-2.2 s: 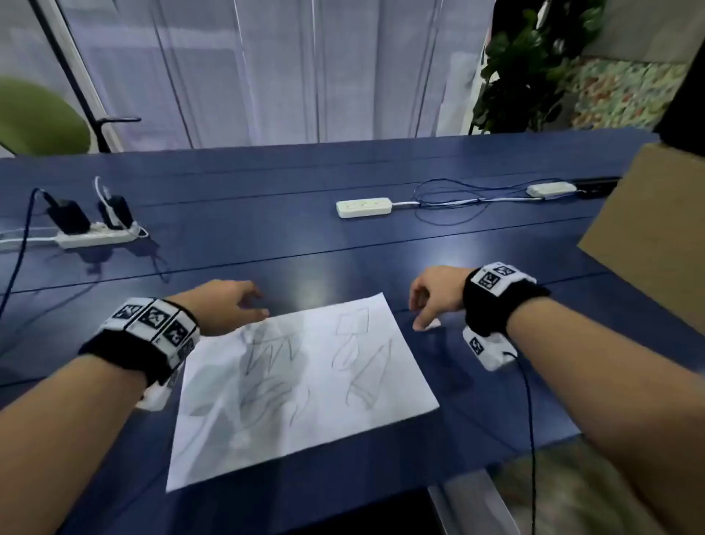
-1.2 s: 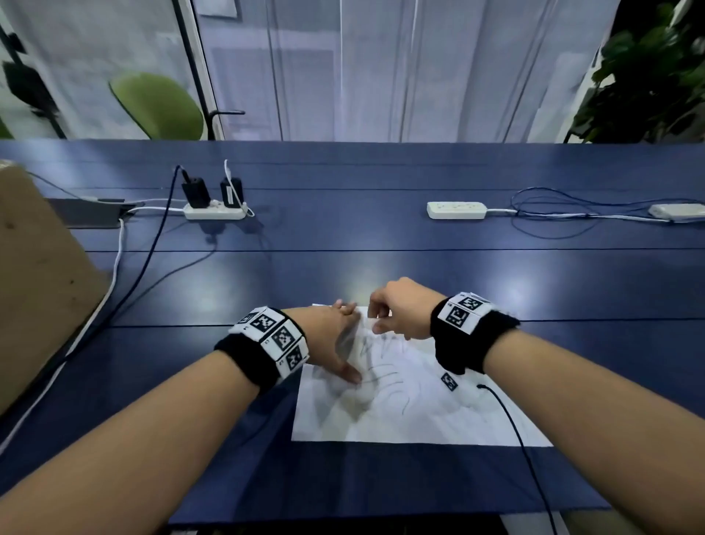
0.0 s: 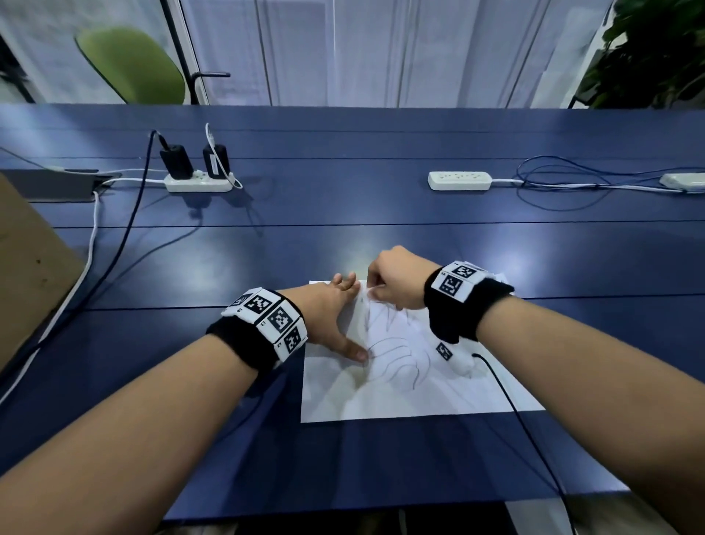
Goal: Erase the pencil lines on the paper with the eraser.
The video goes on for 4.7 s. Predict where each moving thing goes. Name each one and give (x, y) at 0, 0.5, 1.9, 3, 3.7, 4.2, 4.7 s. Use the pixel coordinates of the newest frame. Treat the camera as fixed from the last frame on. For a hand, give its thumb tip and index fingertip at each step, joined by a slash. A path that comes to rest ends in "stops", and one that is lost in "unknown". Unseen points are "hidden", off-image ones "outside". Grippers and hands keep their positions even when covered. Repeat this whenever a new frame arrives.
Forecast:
small white eraser: (371, 295) (375, 292) (373, 291) (377, 328) (379, 288) (384, 298) (391, 315)
right hand: (373, 291)/(379, 295) (381, 287)/(379, 288) (378, 289)/(376, 291) (382, 324)/(377, 321) (381, 283)/(387, 283) (387, 292)/(393, 295) (395, 308)/(400, 310)

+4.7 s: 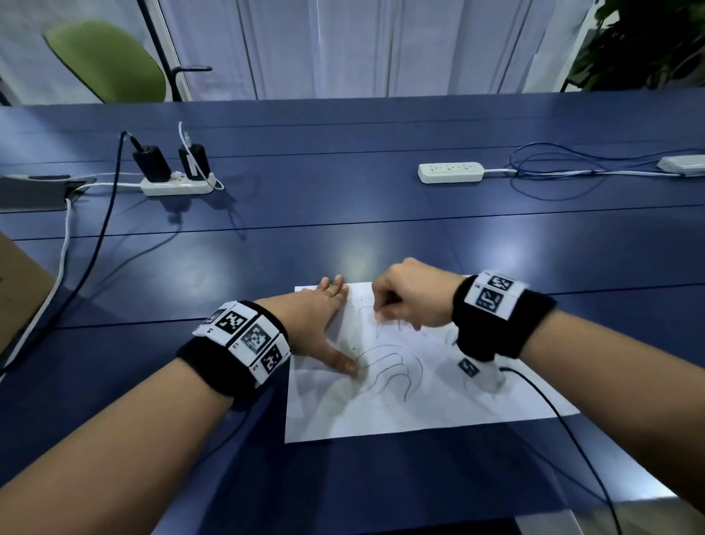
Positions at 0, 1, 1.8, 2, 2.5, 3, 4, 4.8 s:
small white eraser: (379, 321) (380, 329) (366, 328) (364, 295) (374, 300) (387, 367) (390, 324) (392, 329)
white paper with pencil drawings: (413, 354) (413, 351) (409, 351) (408, 353) (410, 352) (424, 394) (421, 383) (420, 383)
left hand: (356, 372)/(347, 279) (355, 371)/(346, 280) (354, 370)/(346, 279) (355, 371)/(345, 279) (354, 371)/(344, 279) (377, 418)/(371, 307) stops
right hand: (384, 313)/(388, 315) (386, 320)/(388, 322) (374, 322)/(374, 323) (370, 289)/(371, 290) (380, 293)/(384, 298) (391, 357)/(399, 361) (390, 319)/(393, 319) (394, 324)/(398, 324)

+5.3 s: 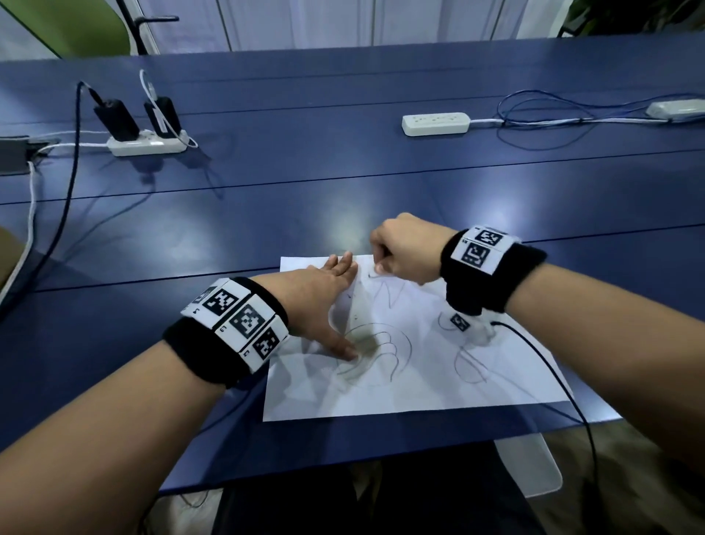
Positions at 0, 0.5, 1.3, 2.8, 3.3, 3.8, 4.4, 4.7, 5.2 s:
small white eraser: (378, 272) (379, 270) (383, 269) (397, 307) (396, 285) (398, 310) (387, 282) (393, 283) (403, 278)
white paper with pencil drawings: (402, 329) (400, 329) (402, 330) (404, 328) (403, 332) (396, 336) (394, 346) stops
left hand: (357, 357)/(357, 257) (357, 357)/(357, 257) (358, 356)/(358, 254) (359, 356)/(358, 255) (360, 356)/(358, 255) (349, 363)/(353, 260) (385, 352)/(369, 258) stops
right hand: (377, 266)/(384, 268) (380, 265)/(385, 266) (384, 260)/(386, 263) (407, 298)/(407, 302) (400, 280)/(402, 281) (402, 298)/(407, 300) (387, 277)/(393, 277) (392, 278)/(395, 277) (401, 269)/(405, 270)

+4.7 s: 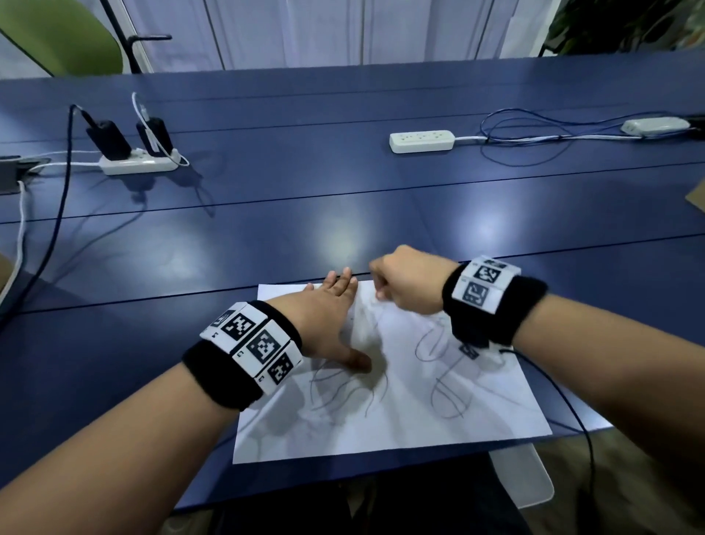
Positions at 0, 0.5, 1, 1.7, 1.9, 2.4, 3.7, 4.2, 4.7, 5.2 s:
small white eraser: (380, 299) (389, 294) (380, 316) (379, 329) (390, 295) (384, 311) (378, 338) (418, 282) (406, 283) (405, 281)
white paper with pencil drawings: (381, 361) (381, 359) (381, 362) (381, 359) (381, 360) (380, 360) (380, 360) (352, 361) stops
left hand: (371, 367)/(356, 274) (371, 368)/(356, 274) (370, 375)/(375, 284) (369, 371)/(371, 279) (371, 369)/(368, 278) (371, 370)/(369, 278) (370, 370)/(370, 279) (346, 367)/(344, 278) (392, 372)/(379, 280) (389, 373)/(380, 278)
right hand: (379, 294)/(382, 294) (388, 285)/(392, 286) (380, 310)/(390, 307) (381, 325)/(393, 324) (388, 288)/(399, 287) (385, 307)/(394, 307) (380, 333)/(389, 332) (420, 282)/(422, 282) (409, 275)/(407, 280) (410, 272)/(409, 279)

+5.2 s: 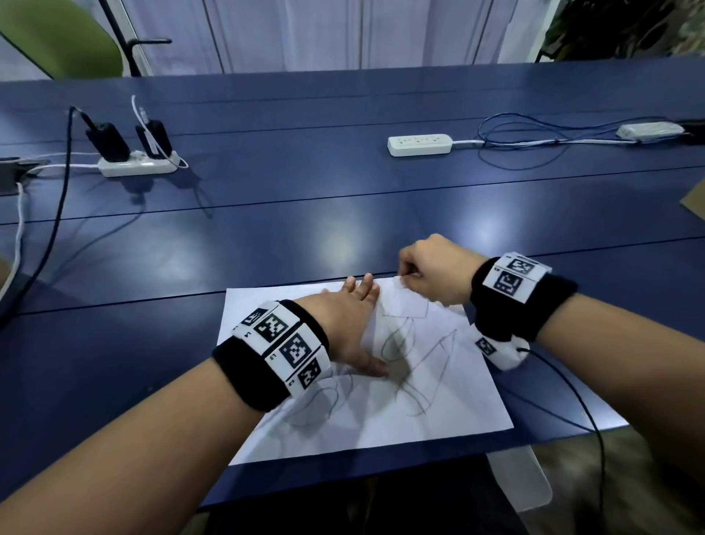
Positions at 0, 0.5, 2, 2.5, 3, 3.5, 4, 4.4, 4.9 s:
small white eraser: (402, 283) (399, 294) (401, 289) (399, 295) (386, 324) (402, 301) (411, 283) (414, 282) (419, 287)
right hand: (408, 274)/(406, 281) (400, 287)/(401, 289) (402, 283)/(405, 287) (402, 288)/(405, 291) (399, 322)/(400, 326) (408, 296)/(411, 300) (419, 274)/(419, 281) (421, 274)/(422, 281) (425, 278)/(426, 283)

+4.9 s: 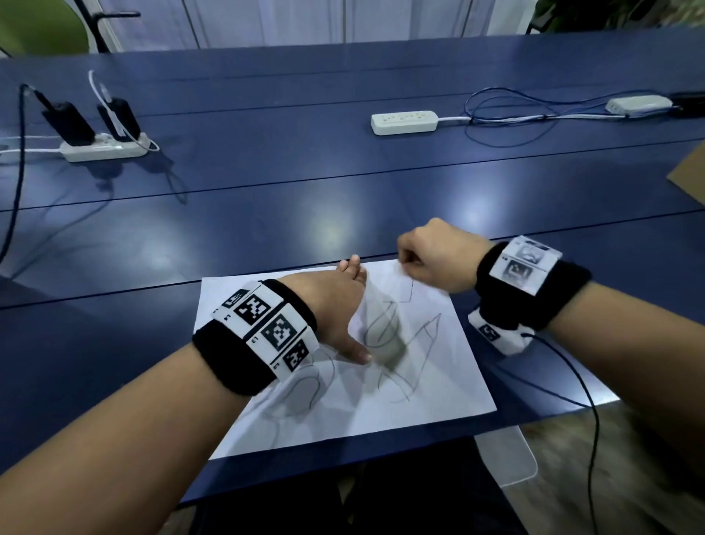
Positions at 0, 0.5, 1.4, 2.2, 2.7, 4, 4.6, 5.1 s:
small white eraser: (402, 270) (387, 298) (396, 272) (402, 264) (399, 287) (407, 292) (408, 288) (410, 312)
left hand: (371, 360)/(362, 260) (371, 359)/(365, 260) (388, 326)/(375, 284) (386, 326)/(371, 284) (385, 327)/(369, 287) (401, 325)/(382, 281) (401, 325)/(383, 278) (401, 326)/(386, 277)
right hand: (408, 262)/(409, 267) (396, 296)/(401, 299) (401, 269)/(403, 273) (404, 258)/(408, 262) (405, 280)/(408, 283) (418, 294)/(421, 298) (419, 290)/(423, 295) (422, 317)/(430, 322)

